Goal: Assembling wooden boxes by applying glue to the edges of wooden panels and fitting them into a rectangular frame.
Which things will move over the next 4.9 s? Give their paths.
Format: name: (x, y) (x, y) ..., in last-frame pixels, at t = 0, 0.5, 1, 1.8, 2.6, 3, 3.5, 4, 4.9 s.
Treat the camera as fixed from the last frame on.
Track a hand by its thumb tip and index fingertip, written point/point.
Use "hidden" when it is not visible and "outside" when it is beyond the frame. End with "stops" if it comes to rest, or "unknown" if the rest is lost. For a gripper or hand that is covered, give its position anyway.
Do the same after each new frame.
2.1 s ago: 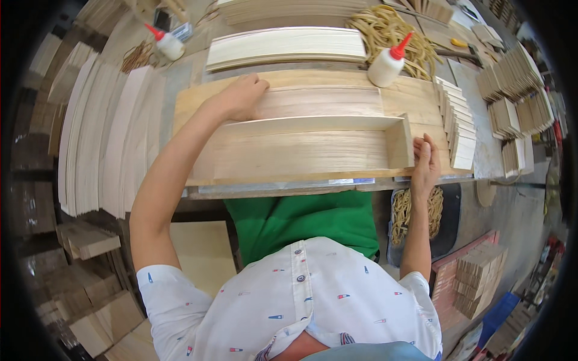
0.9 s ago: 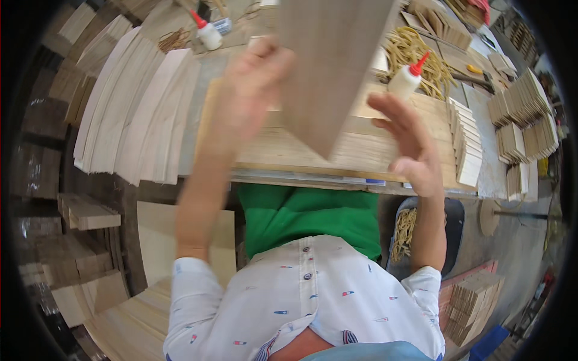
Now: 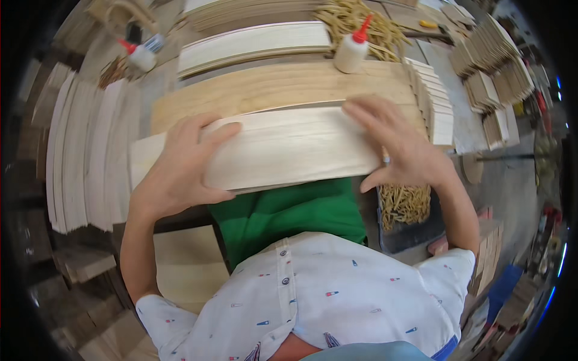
long wooden box: (266, 157) (289, 140) (292, 138) (262, 146) (274, 144) (276, 141) (279, 163) (283, 123) (283, 121)
pale wooden side panel: (266, 149) (316, 128) (318, 126) (207, 154) (260, 135) (269, 133) (270, 160) (287, 141) (294, 124)
left hand: (218, 194)/(233, 127) (238, 171)/(253, 111) (248, 169)/(258, 112) (174, 196)/(171, 128) (156, 160)/(170, 153) (158, 160)/(172, 153) (165, 184)/(178, 171) (193, 171)/(172, 111) (190, 165)/(176, 109)
right hand: (369, 184)/(355, 102) (385, 159)/(382, 88) (382, 160)/(374, 91) (388, 164)/(377, 94) (390, 113)/(381, 116) (384, 111)/(371, 119) (389, 133)/(375, 131) (382, 139)/(380, 78) (378, 77)/(371, 82)

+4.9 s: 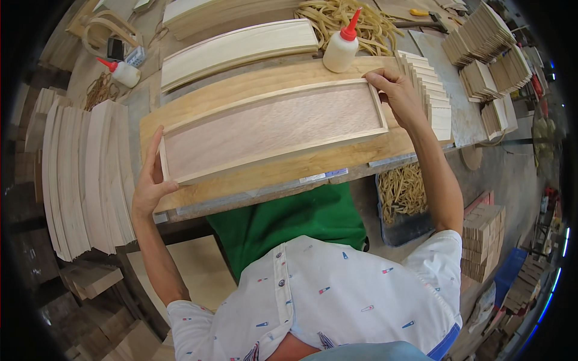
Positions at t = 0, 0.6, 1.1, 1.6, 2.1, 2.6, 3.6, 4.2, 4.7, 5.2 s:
pale wooden side panel: (277, 153) (232, 165) (234, 167) (288, 154) (288, 154) (288, 154) (263, 158) (271, 151) (278, 152) (275, 155)
tan rubber band: hidden hidden hidden (378, 40) (384, 23) (399, 93) (253, 122) (254, 94) hidden hidden
left hand: (181, 188)/(162, 128) (188, 186)/(159, 127) (175, 178)/(165, 140) (134, 179)/(137, 163) (144, 230)/(142, 218) (307, 183)/(294, 132) (163, 158)/(157, 133) (159, 131)/(167, 127) (164, 138)/(167, 129) (192, 192)/(169, 125)
right hand: (369, 74)/(363, 80) (380, 76)/(372, 79) (379, 75)/(374, 80) (378, 45)/(377, 41) (385, 20)/(389, 20) (420, 88)/(405, 62) (383, 92)/(376, 73) (379, 70)/(377, 79) (380, 80)/(371, 79) (374, 144)/(359, 74)

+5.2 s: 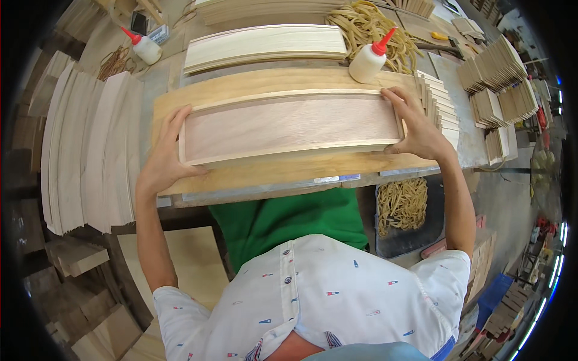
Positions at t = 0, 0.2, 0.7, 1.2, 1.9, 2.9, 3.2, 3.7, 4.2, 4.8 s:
long wooden box: (291, 126) (289, 124) (293, 138) (299, 176) (297, 130) stops
pale wooden side panel: (293, 152) (290, 152) (293, 168) (294, 143) (296, 107) stops
tan rubber band: hidden hidden hidden hidden hidden hidden hidden (387, 54) (418, 56) (396, 178)
left hand: (203, 177)/(190, 106) (205, 179)/(186, 107) (183, 157)/(174, 126) (184, 189)/(182, 150) (248, 174)/(245, 146) (212, 156)/(214, 140) (162, 212)/(160, 200) (177, 224)/(176, 213) (212, 229)/(211, 213) (373, 197)/(377, 176)
right hand: (388, 153)/(383, 86) (386, 153)/(388, 88) (422, 122)/(396, 115) (418, 161)/(400, 125) (429, 123)/(421, 98) (395, 88)/(389, 88) (389, 61)/(388, 59) (386, 57)/(386, 57) (428, 56)/(425, 51) (390, 190)/(388, 170)

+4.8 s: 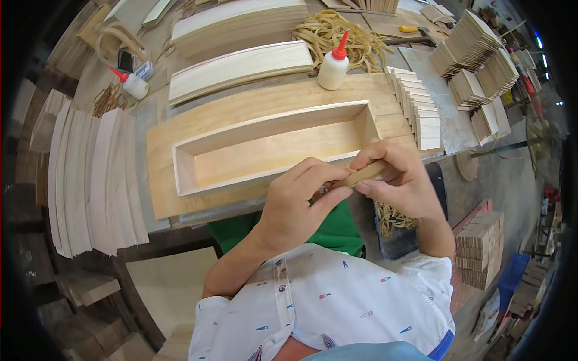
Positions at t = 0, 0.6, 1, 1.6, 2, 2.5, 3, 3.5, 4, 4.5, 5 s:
tan rubber band: (363, 174) (315, 177) (308, 182) (262, 173) (265, 137) (263, 113) hidden hidden hidden hidden hidden
left hand: (344, 196)/(343, 176) (301, 198)/(296, 187) (299, 205)/(291, 200) (167, 200)/(161, 177) (177, 165)/(176, 143) (172, 140)/(180, 140) (173, 166)/(166, 145) (198, 200)/(187, 138) (197, 200)/(183, 139) (199, 197)/(191, 137) (196, 194)/(185, 134)
right hand: (358, 186)/(353, 167) (314, 189)/(313, 174) (312, 195)/(307, 170) (395, 139)/(388, 122) (386, 117)/(382, 101) (379, 99)/(371, 101) (382, 107)/(374, 106) (372, 161)/(352, 100) (367, 159)/(347, 97) (367, 159)/(344, 100) (369, 153)/(343, 94)

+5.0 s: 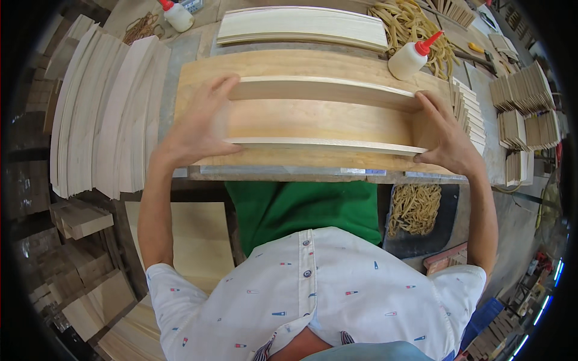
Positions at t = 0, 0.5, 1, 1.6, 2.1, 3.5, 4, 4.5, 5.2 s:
long wooden box: (325, 116) (323, 119) (329, 121) (324, 126) (320, 120) (329, 114) (335, 101) (109, 201) outside
pale wooden side panel: (325, 89) (324, 95) (332, 99) (325, 96) (323, 96) (331, 88) (333, 78) (89, 173) hidden
left hand: (230, 148)/(237, 77) (233, 146)/(236, 78) (205, 111)/(206, 88) (204, 114)/(205, 95) (218, 87)/(221, 91) (192, 156)/(193, 140) (301, 195)/(300, 182) (186, 264)/(139, 268) outside
right hand: (423, 158)/(420, 91) (414, 155)/(416, 94) (436, 106)/(425, 102) (433, 107)/(428, 109) (436, 106)/(429, 108) (437, 82)/(428, 80) (401, 86)/(393, 75) (169, 182)/(158, 169) (189, 261)/(178, 252)

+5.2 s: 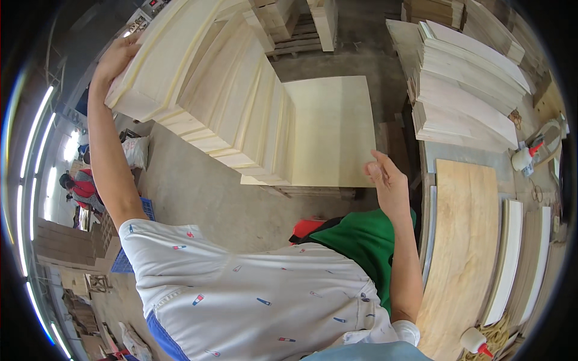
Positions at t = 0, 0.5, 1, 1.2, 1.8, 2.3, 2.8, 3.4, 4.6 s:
long wooden box: (172, 50) (179, 56) (166, 77) (160, 84) (160, 84) (160, 84) (160, 84) hidden hidden
left hand: (143, 47)/(150, 38) (156, 49)/(163, 46) (131, 49)/(139, 51) (135, 130)/(136, 133) (275, 186)/(274, 179) (259, 173)/(262, 172) (255, 179)/(263, 177) (374, 195)/(378, 194) (509, 209)/(512, 193)
right hand: (371, 166)/(374, 153) (365, 181)/(366, 170) (371, 187)/(370, 179) (375, 193)/(374, 184) (377, 201)/(376, 192) (368, 200)/(367, 191) (365, 203)/(366, 193) (387, 215)/(390, 205) (493, 313)/(493, 318)

